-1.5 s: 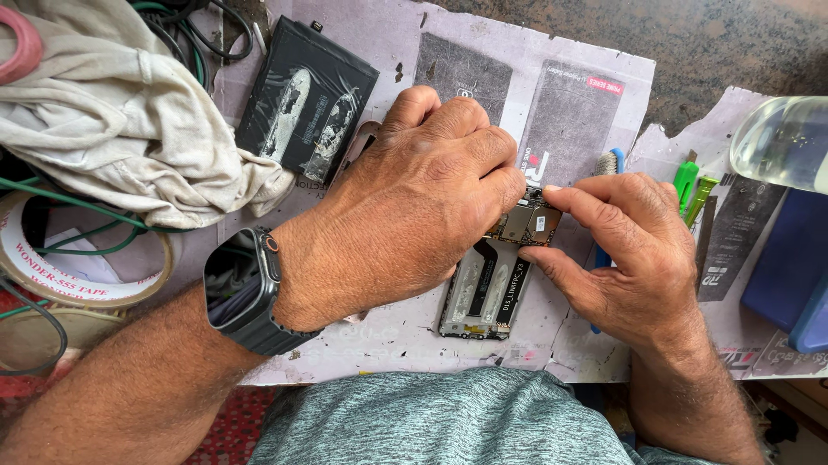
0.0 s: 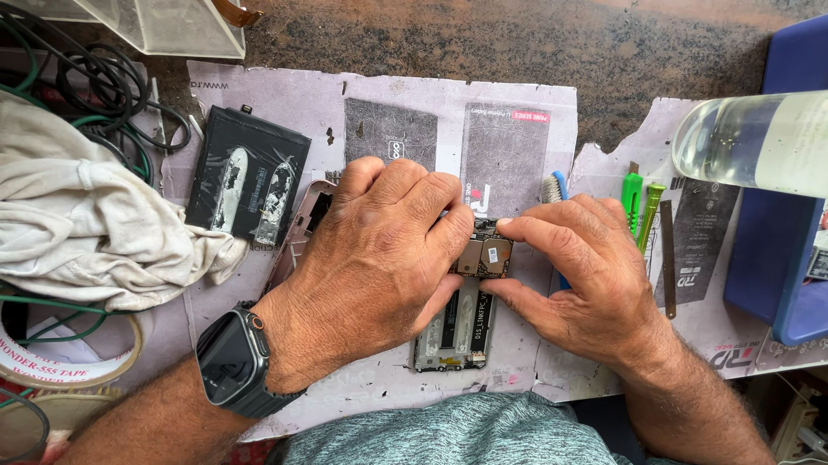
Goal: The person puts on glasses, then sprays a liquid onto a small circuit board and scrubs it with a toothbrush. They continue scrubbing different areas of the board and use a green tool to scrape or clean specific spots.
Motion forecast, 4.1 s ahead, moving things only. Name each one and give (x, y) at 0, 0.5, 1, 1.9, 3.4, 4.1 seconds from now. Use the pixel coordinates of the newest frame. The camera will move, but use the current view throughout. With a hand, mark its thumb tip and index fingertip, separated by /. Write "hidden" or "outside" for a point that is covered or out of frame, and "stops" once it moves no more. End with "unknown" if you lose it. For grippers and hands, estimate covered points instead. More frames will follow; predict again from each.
green utility knife: (631, 200) (631, 200) (631, 200) (664, 263) (580, 255) (560, 270)
small circuit board: (481, 252) (490, 246) (497, 247) (486, 251) (490, 268) (490, 268)
opened phone chassis: (457, 314) (474, 304) (486, 303) (464, 312) (458, 325) (456, 325)
left hand: (454, 289)/(466, 215) (462, 289)/(479, 218) (470, 283)/(486, 216) (458, 286)/(467, 233) (461, 290)/(477, 245) (462, 291)/(475, 245)
right hand: (488, 287)/(507, 226) (597, 292)/(656, 225) (687, 272)/(717, 245) (651, 256)/(661, 247) (572, 280)/(577, 229) (525, 299)/(541, 249)

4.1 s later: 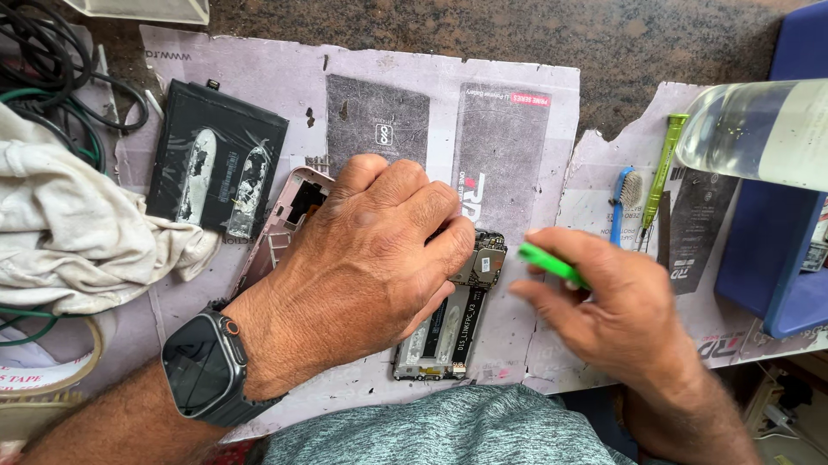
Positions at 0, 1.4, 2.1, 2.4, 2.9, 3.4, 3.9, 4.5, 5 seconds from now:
green utility knife: (554, 266) (522, 263) (521, 262) (523, 260) (528, 260) (526, 262) (532, 264) (534, 262) (527, 265)
small circuit board: (480, 261) (471, 264) (472, 266) (467, 263) stops
opened phone chassis: (444, 320) (446, 323) (447, 324) (443, 323) (429, 322) (428, 325) (427, 327) (426, 326) (438, 323)
left hand: (450, 284)/(464, 237) (450, 306)/(470, 215) (440, 294)/(456, 242) (414, 282)/(453, 223) (406, 262)/(393, 261) (399, 258)/(393, 259) (398, 259)/(390, 258) (407, 240)/(399, 249) (418, 239)/(405, 254)
right hand: (516, 291)/(533, 240) (495, 298)/(502, 229) (493, 298)/(503, 233) stops

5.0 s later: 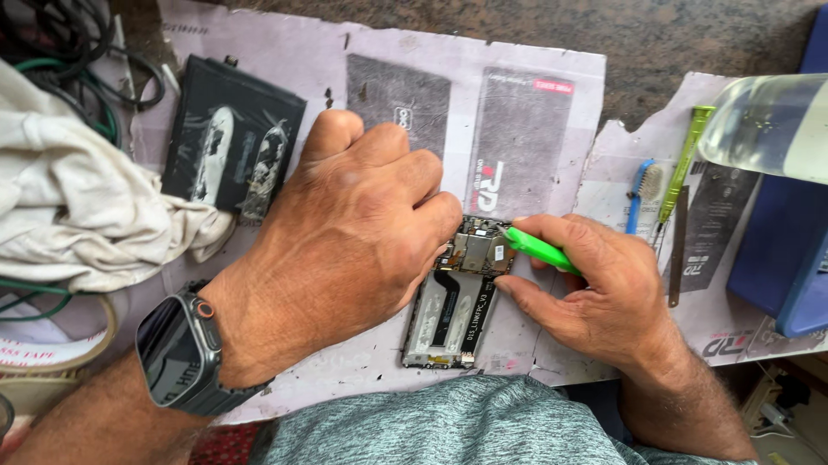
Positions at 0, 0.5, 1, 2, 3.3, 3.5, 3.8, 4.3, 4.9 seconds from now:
green utility knife: (543, 252) (543, 252) (542, 253) (552, 254) (535, 243) (533, 243) (530, 249) (589, 292) (559, 282)
small circuit board: (479, 248) (481, 249) (480, 249) (484, 247) (482, 242) (484, 243) (486, 245) (495, 243) (497, 245)
opened phone chassis: (454, 306) (456, 307) (456, 307) (470, 300) stops
left hand: (436, 220)/(423, 235) (441, 231)/(430, 235) (436, 236)/(432, 242) (450, 234)/(444, 234) (456, 275)/(478, 218) (461, 278)/(480, 227) (464, 276)/(479, 229) stops
right hand: (502, 283)/(521, 221) (504, 287)/(516, 222) (505, 286)/(519, 223) (519, 268)/(528, 220) (508, 272)/(517, 211) (509, 271)/(520, 213) (513, 266)/(520, 216) (600, 313)/(609, 274) (520, 304)/(550, 243)

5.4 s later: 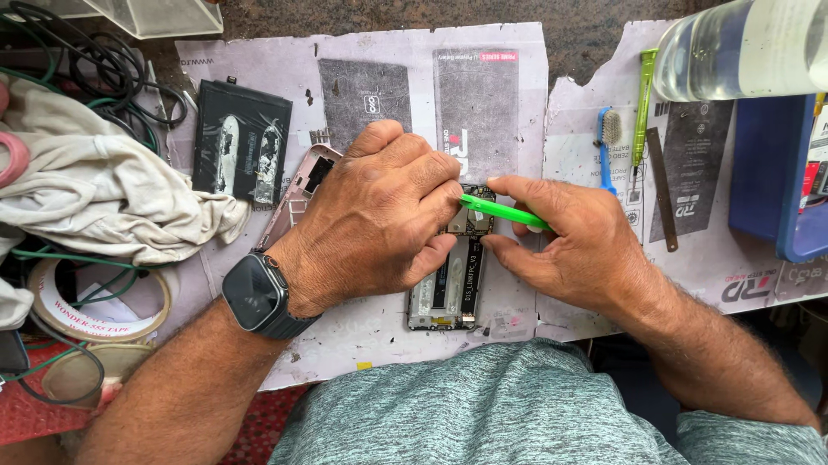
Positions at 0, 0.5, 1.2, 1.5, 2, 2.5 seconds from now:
green utility knife: (506, 213) (506, 216) (563, 220) (588, 258) (545, 247) (530, 250)
right hand: (494, 243)/(491, 180) (491, 248)/(495, 189) (557, 239)/(566, 200) (596, 275)/(592, 248) (559, 267)/(553, 238) (553, 268)/(545, 240)

